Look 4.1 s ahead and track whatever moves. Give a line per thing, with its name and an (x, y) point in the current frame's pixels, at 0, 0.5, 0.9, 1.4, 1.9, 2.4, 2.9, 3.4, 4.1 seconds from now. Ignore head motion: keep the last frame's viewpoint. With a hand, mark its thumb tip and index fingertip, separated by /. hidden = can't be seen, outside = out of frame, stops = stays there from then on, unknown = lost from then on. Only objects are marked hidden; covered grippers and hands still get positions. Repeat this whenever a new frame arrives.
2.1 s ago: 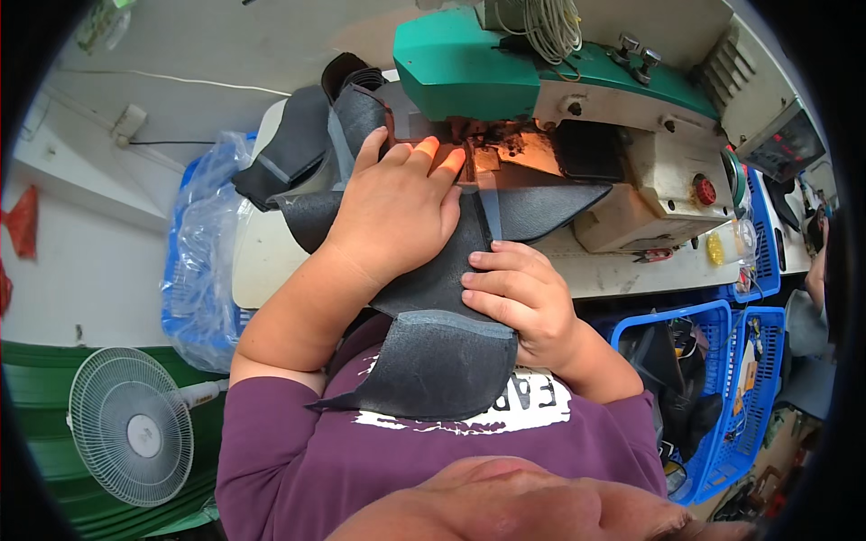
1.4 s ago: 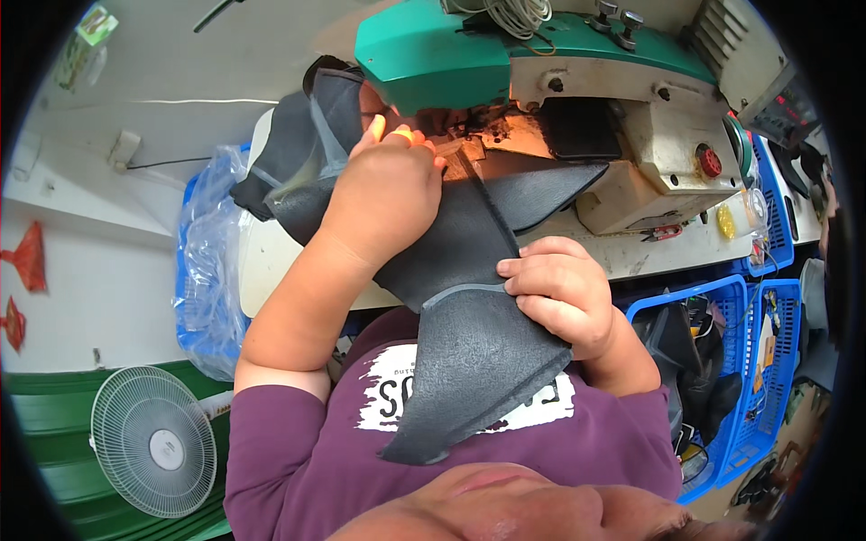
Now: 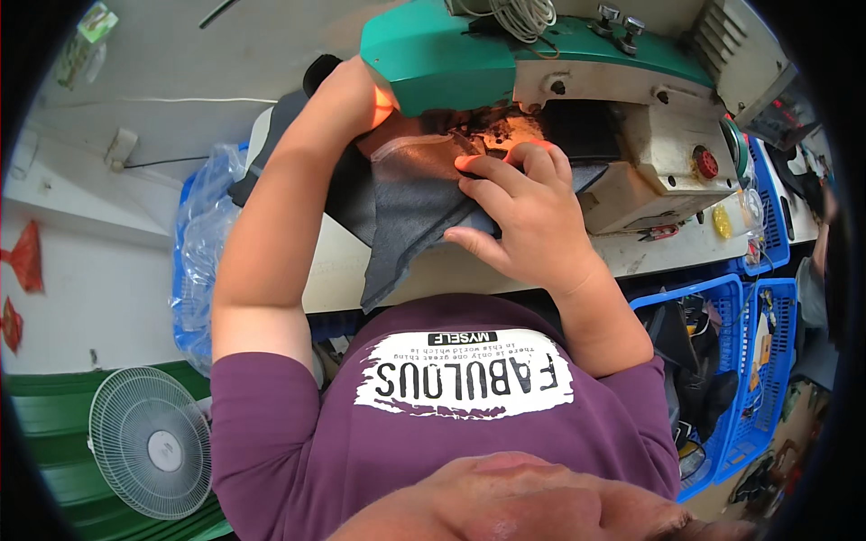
dark leather boot panel: (406, 169) (368, 130) (368, 111) (356, 106) (341, 176) (366, 170) (360, 154) (361, 144) (332, 104)
left hand: (416, 64)/(425, 63) (431, 173)/(424, 130) (419, 145)/(424, 113) (390, 99)/(403, 89) (426, 230)/(422, 189) (434, 204)/(441, 163) (435, 188)/(440, 149) (441, 189)/(425, 131) (439, 143)/(450, 90)
right hand: (456, 235)/(475, 186) (457, 236)/(469, 187) (458, 235)/(467, 190) (461, 233)/(468, 185) (456, 270)/(437, 247) (498, 267)/(473, 249) (503, 258)/(486, 243) (504, 249)/(483, 220) (470, 193)/(469, 153)

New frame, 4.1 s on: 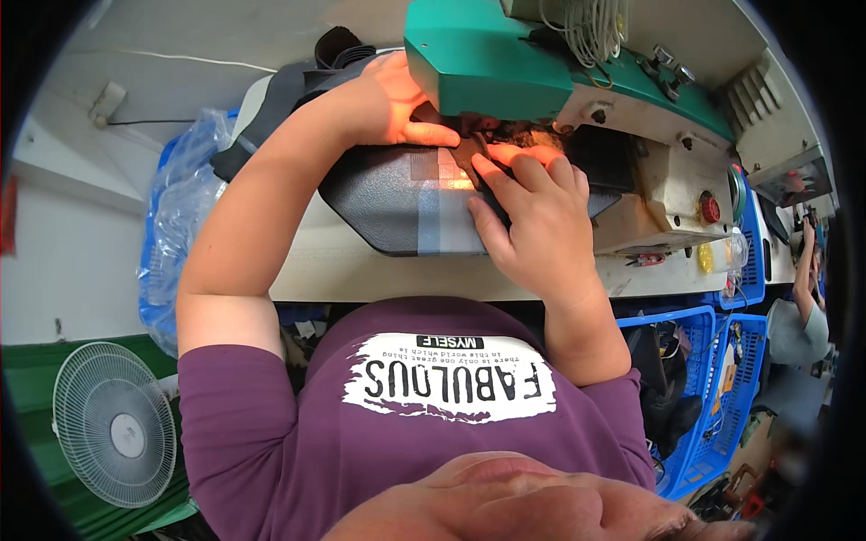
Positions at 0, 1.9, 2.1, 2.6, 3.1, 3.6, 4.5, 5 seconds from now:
dark leather boot panel: (345, 84) (372, 129) (287, 128) (241, 238) (295, 206) (683, 362) (667, 395) (666, 388)
left hand: (451, 143)/(469, 89) (324, 200)/(348, 150) (243, 202)/(252, 179) (244, 129)/(281, 65) (202, 98)/(276, 15) (346, 209)/(444, 182) (483, 305)/(505, 294) (482, 311)/(497, 298)
right hand: (481, 202)/(486, 161) (483, 207)/(492, 183) (482, 206)/(494, 177) (415, 346)/(389, 271) (437, 299)/(410, 273) (709, 393)/(742, 342) (631, 350)/(623, 354) (611, 323)/(616, 313)

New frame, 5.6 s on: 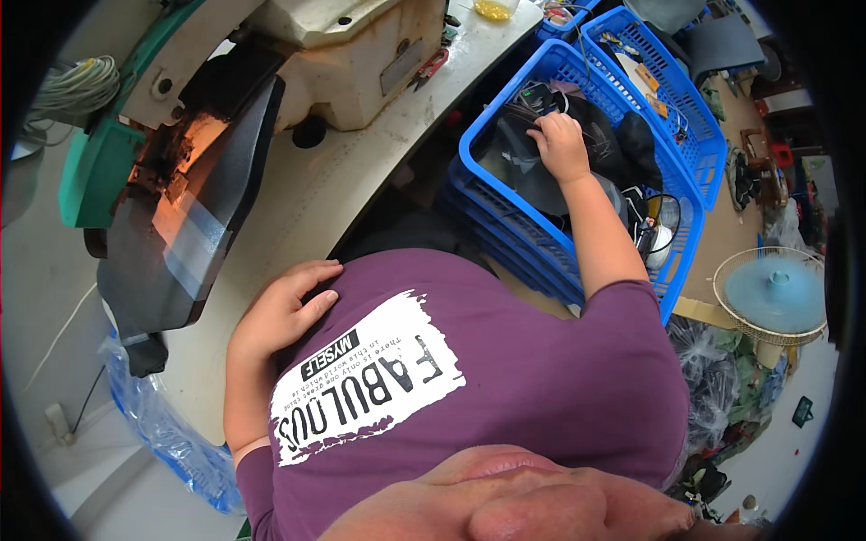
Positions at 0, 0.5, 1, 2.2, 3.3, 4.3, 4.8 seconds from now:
dark leather boot panel: (534, 156) (510, 134) stops
dark leather boot panel: (124, 327) (124, 327) (124, 327) (127, 349) (132, 331) (98, 288) (95, 277)
left hand: (332, 297)/(336, 271) (255, 325)/(253, 304) (125, 265)/(117, 269) (217, 302)/(195, 283) (211, 251)/(172, 213) (173, 217)/(148, 198) (123, 185)/(123, 172)
right hand: (528, 132)/(536, 126) (514, 125)/(521, 104) (515, 132)/(519, 104) (243, 254)/(195, 254) (249, 231)/(206, 215) (241, 258)/(218, 217) (240, 256)/(217, 214)

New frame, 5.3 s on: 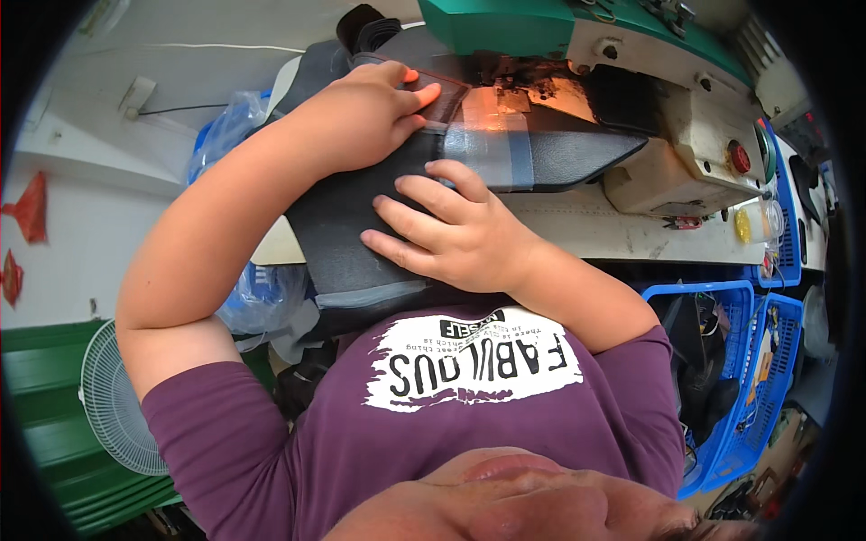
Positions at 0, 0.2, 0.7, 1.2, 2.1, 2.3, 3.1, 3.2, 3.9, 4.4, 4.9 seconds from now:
dark leather boot panel: (345, 216) (385, 219) (453, 228) (468, 220) (472, 164) (463, 132) (437, 103) (442, 97) (420, 84) (406, 63) (395, 91)
left hand: (404, 114)/(430, 88) (414, 129)/(436, 95) (465, 133)/(472, 97) (477, 129)/(470, 93) (454, 75)/(452, 54) (440, 38)/(439, 23) (363, 46)/(364, 32) (456, 131)/(456, 97) (444, 98)/(452, 74) (444, 54)/(468, 43) (402, 142)/(414, 108)
right hand: (413, 244)/(378, 236) (447, 257)/(424, 230) (528, 283)/(522, 239) (566, 289)/(552, 247) (581, 249)/(570, 216) (565, 215)/(547, 187) (525, 181)/(508, 144) (526, 183)/(508, 144) (503, 198)/(506, 143) stops

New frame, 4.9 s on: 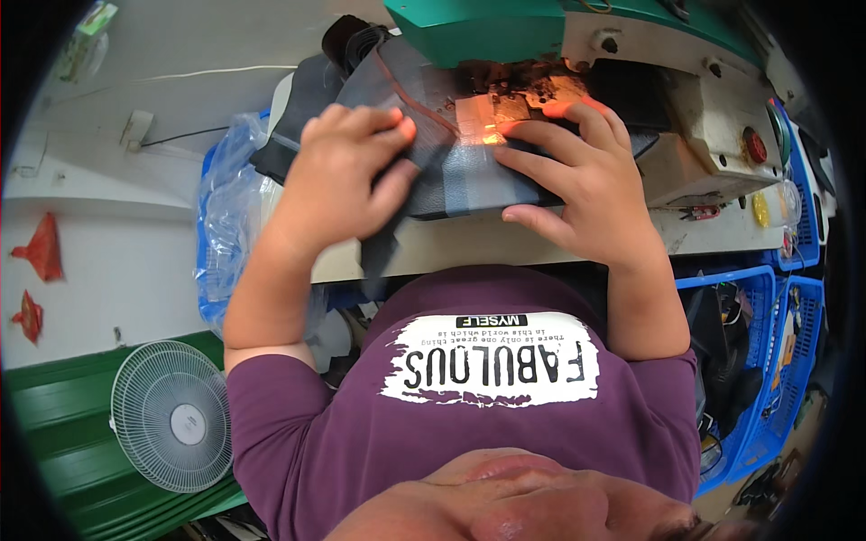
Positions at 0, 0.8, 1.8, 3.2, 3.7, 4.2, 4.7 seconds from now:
dark leather boot panel: (386, 108) (381, 121) (361, 96) (382, 71) (364, 69) (388, 108) (261, 240)
left hand: (399, 162)/(407, 124) (481, 159)/(474, 113) (470, 131)/(448, 76) (448, 115)/(444, 85) (401, 88)/(412, 54) (352, 179)/(355, 161) (151, 237)/(137, 204)
right hand: (512, 208)/(508, 154) (542, 208)/(508, 185) (541, 165)/(514, 143) (515, 154)/(512, 140) (510, 151)/(510, 142) (528, 133)/(525, 121) (456, 284)/(430, 190)

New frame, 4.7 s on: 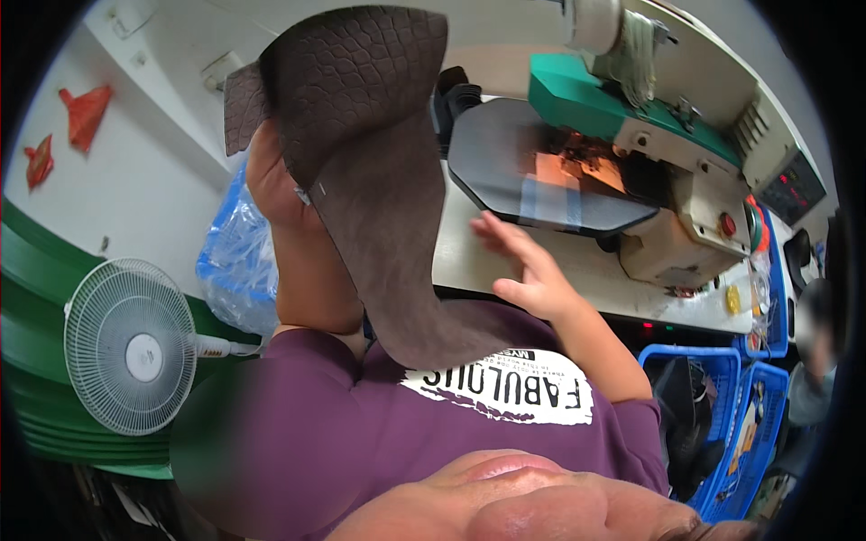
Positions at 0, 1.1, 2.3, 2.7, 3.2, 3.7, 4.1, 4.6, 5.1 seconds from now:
dark leather boot panel: (372, 176) (718, 482) (675, 415) (665, 409) (669, 414) (670, 409) (670, 408) (657, 384) hidden
dark leather boot panel: (394, 128) (394, 128) (394, 128) (394, 128) (394, 128) (390, 107) (394, 124) (439, 149) (455, 145)
left hand: (268, 124)/(295, 82) (527, 315)/(542, 316) (485, 246)/(497, 247) (485, 243)/(498, 244) (421, 161)/(422, 156) (388, 103)/(394, 112) (424, 165)/(422, 161) (510, 211)/(518, 196) (520, 197)/(537, 165)

